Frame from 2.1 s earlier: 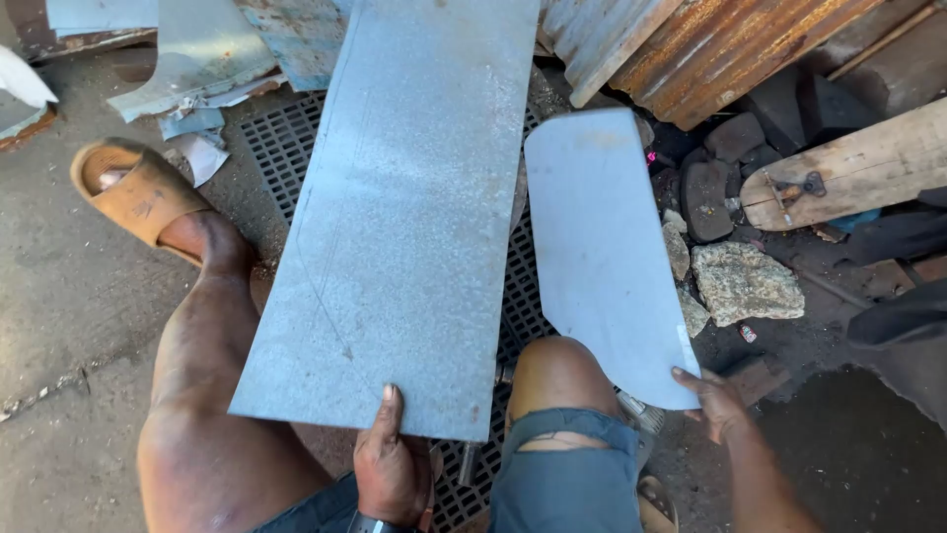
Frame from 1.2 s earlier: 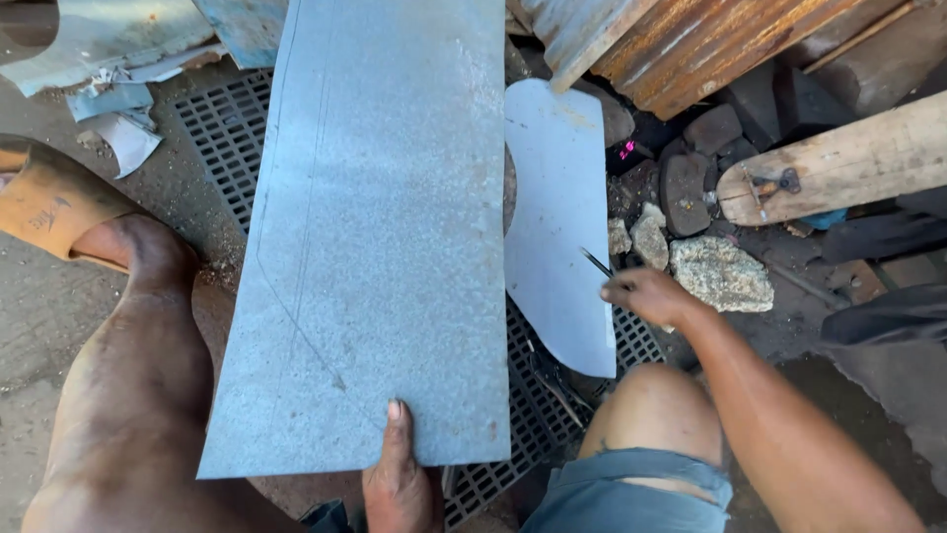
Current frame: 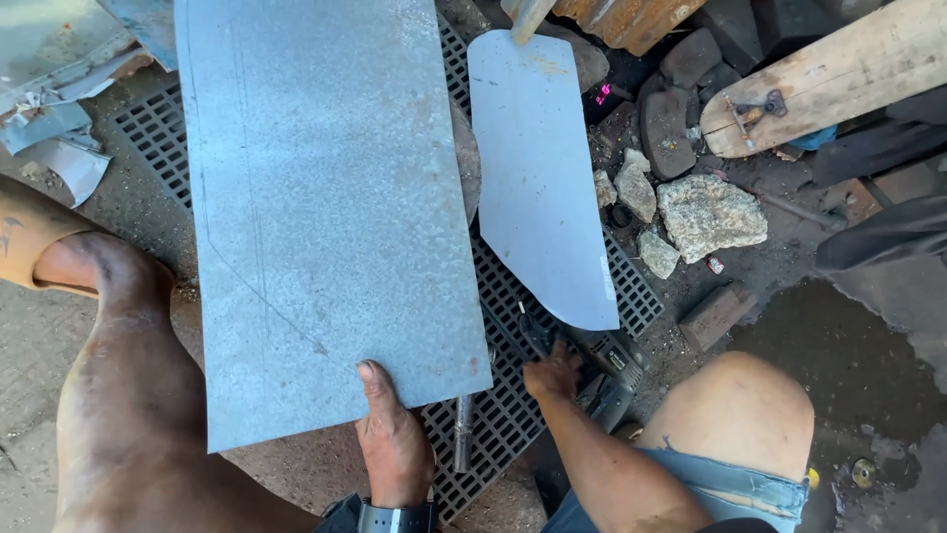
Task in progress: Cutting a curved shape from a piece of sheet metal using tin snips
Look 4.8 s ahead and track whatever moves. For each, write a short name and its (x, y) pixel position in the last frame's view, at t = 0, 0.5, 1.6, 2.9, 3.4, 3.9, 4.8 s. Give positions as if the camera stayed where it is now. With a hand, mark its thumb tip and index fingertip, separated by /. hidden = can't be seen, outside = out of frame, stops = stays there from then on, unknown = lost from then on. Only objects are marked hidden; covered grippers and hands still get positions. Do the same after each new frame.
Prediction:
rectangular galvanized metal sheet: (326, 185) (330, 187) (337, 172) (381, 113) (399, 94) (402, 86) (428, 86)
red-handled tin snips: hidden hidden hidden (540, 513) (442, 496) (413, 503) (406, 465)
thin black marking pen: (533, 329) (519, 331) (511, 362) stops
left hand: (360, 375)/(400, 364) (364, 377)/(398, 362) (419, 363)/(445, 347) (269, 290)/(289, 289) (269, 239)/(286, 251) (259, 224)/(275, 240) (230, 185)/(241, 192)
right hand: (532, 367)/(563, 335) (517, 374)/(540, 350) (420, 455)/(428, 454) (605, 340)/(564, 322) (494, 416)/(472, 366) (465, 459)/(458, 381) (454, 487)/(438, 412)

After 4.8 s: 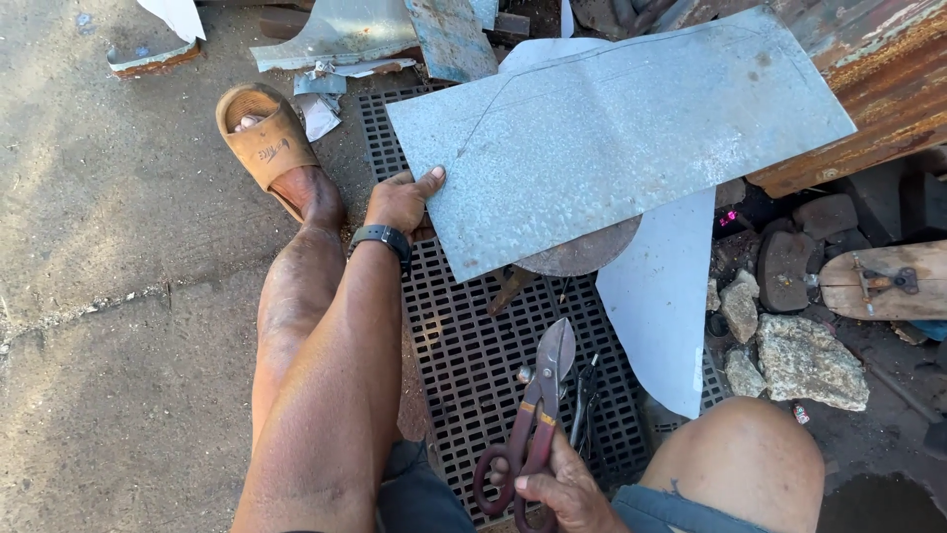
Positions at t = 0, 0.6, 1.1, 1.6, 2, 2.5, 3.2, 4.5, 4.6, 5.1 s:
rectangular galvanized metal sheet: (614, 141) (585, 163) (589, 180) (581, 185) (585, 187) stops
red-handled tin snips: (533, 426) (590, 433) (566, 440) (557, 468) (565, 443) (572, 436) (577, 433) (571, 418) (571, 417) (572, 426)
left hand: (436, 171)/(432, 180) (458, 259)/(463, 272) (465, 301)/(478, 314) (471, 298)/(485, 315) stops
right hand: (530, 480)/(522, 414) (629, 459)/(586, 421) (591, 482)/(563, 453) (572, 521)/(537, 465) (578, 494)/(546, 430) (594, 470)/(558, 421) (599, 464)/(559, 425) (586, 436)/(557, 409) (588, 439)/(559, 410) (583, 447)/(555, 419)

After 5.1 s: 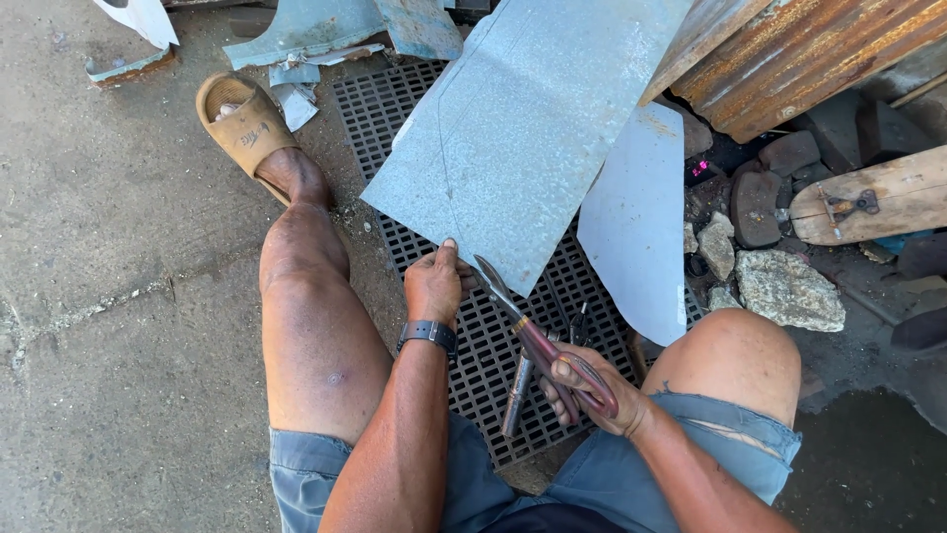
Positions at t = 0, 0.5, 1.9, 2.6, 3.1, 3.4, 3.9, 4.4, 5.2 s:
rectangular galvanized metal sheet: (528, 124) (530, 110) (530, 110) (527, 107) (528, 100) (530, 107) (533, 111) stops
red-handled tin snips: (546, 349) (543, 352) (529, 343) stops
left hand: (447, 246)/(462, 266) (488, 261)/(472, 280) (427, 264)/(446, 265) (438, 243)/(452, 248) (435, 233)/(447, 241) stops
right hand: (556, 363)/(532, 348) (550, 368)/(531, 351) (561, 368)/(531, 354) (575, 355)/(528, 352) (568, 366)/(534, 352) (567, 370)/(535, 347) (560, 374)/(527, 350) (555, 373)/(527, 343) (552, 371)/(530, 348)

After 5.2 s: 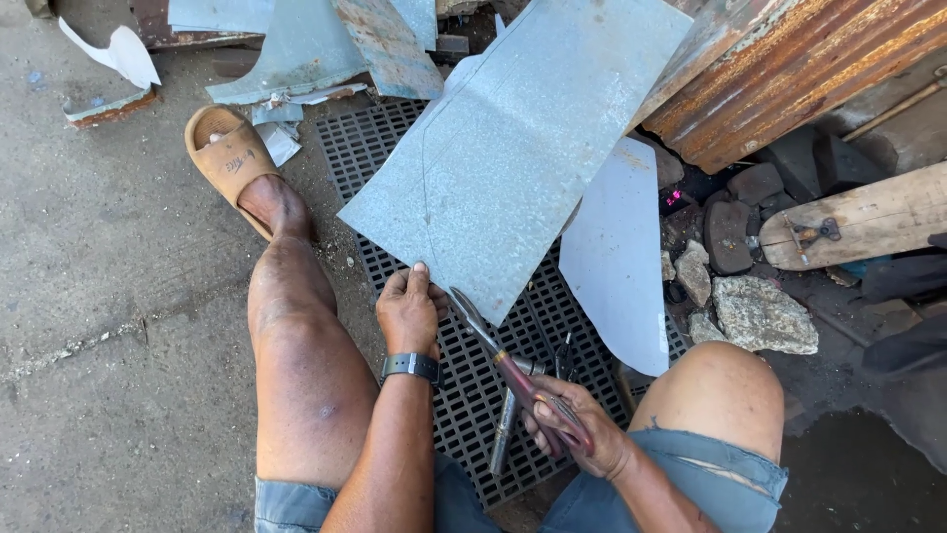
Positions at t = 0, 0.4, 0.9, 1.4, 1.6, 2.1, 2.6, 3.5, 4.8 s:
left hand: (418, 268)/(429, 273) (416, 270)/(429, 277) (517, 352)/(502, 355) (517, 351)/(498, 353) (517, 351)/(497, 351) (405, 264)/(431, 288) (411, 264)/(426, 286) (522, 349)/(503, 353) (415, 262)/(430, 291)
right hand: (539, 407)/(517, 383) (534, 406)/(512, 385) (533, 402)/(519, 387) (535, 405)/(509, 391) (535, 408)/(512, 391) (554, 398)/(522, 388) (546, 393)/(508, 367) (571, 365)/(519, 378) (540, 384)/(501, 365)

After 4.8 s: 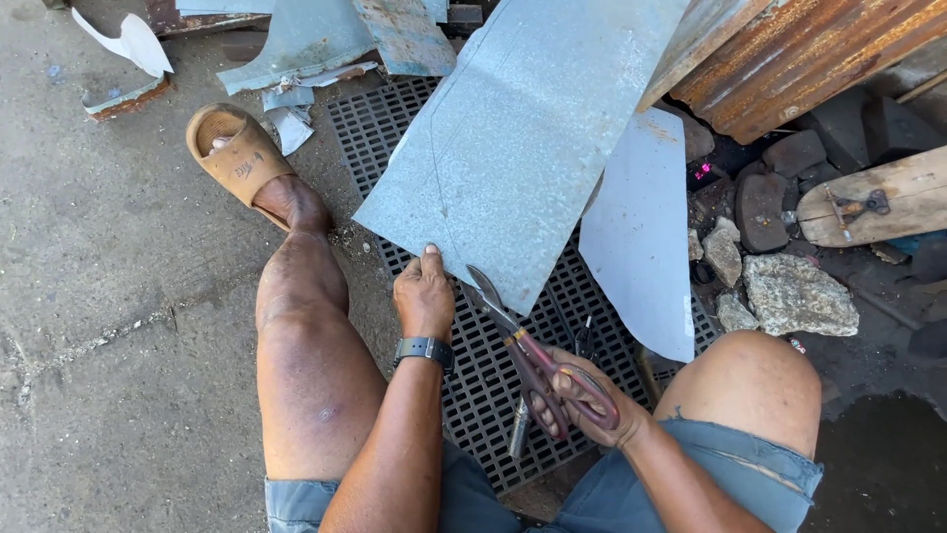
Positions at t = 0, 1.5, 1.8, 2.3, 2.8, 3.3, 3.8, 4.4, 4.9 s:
left hand: (428, 250)/(444, 279) (424, 258)/(443, 282) (546, 344)/(534, 346) (545, 352)/(529, 355) (482, 298)/(457, 310) (422, 253)/(443, 284) (430, 255)/(449, 291) stops
right hand: (557, 375)/(517, 353) (551, 382)/(534, 371) (550, 374)/(531, 368) (554, 377)/(532, 387) (562, 391)/(536, 373) (594, 391)/(546, 381) (558, 397)/(531, 373) (580, 380)/(558, 374) (566, 383)/(549, 373)

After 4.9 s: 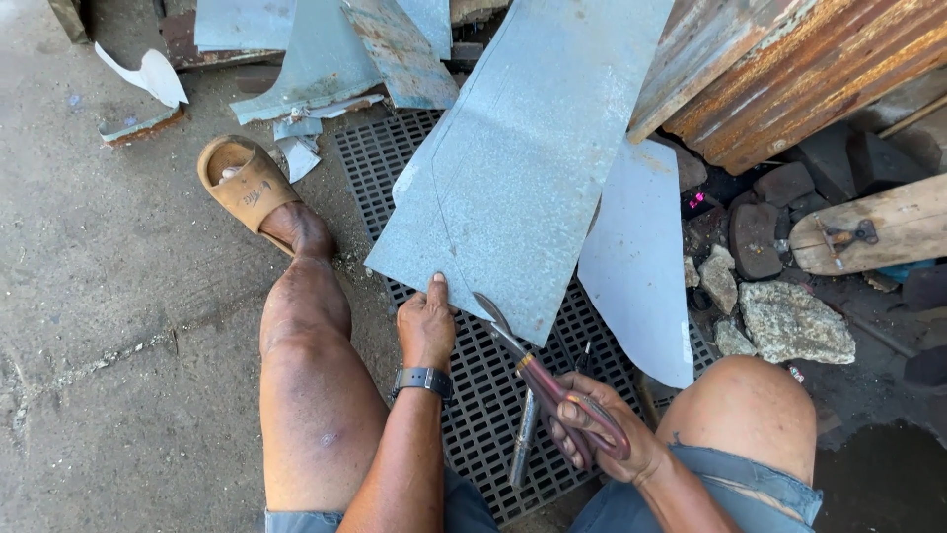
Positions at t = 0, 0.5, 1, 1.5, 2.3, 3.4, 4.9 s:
left hand: (436, 278)/(452, 314) (561, 367)/(550, 375) (557, 371)/(542, 378) (534, 352)/(504, 359) (442, 286)/(458, 315) (541, 361)/(505, 362) (439, 288)/(454, 319)
right hand: (566, 404)/(550, 393) (562, 401)/(549, 395) (593, 390)/(544, 402) (577, 400)/(548, 390) (598, 432)/(566, 397) (565, 421)/(544, 405) (620, 405)/(556, 405)

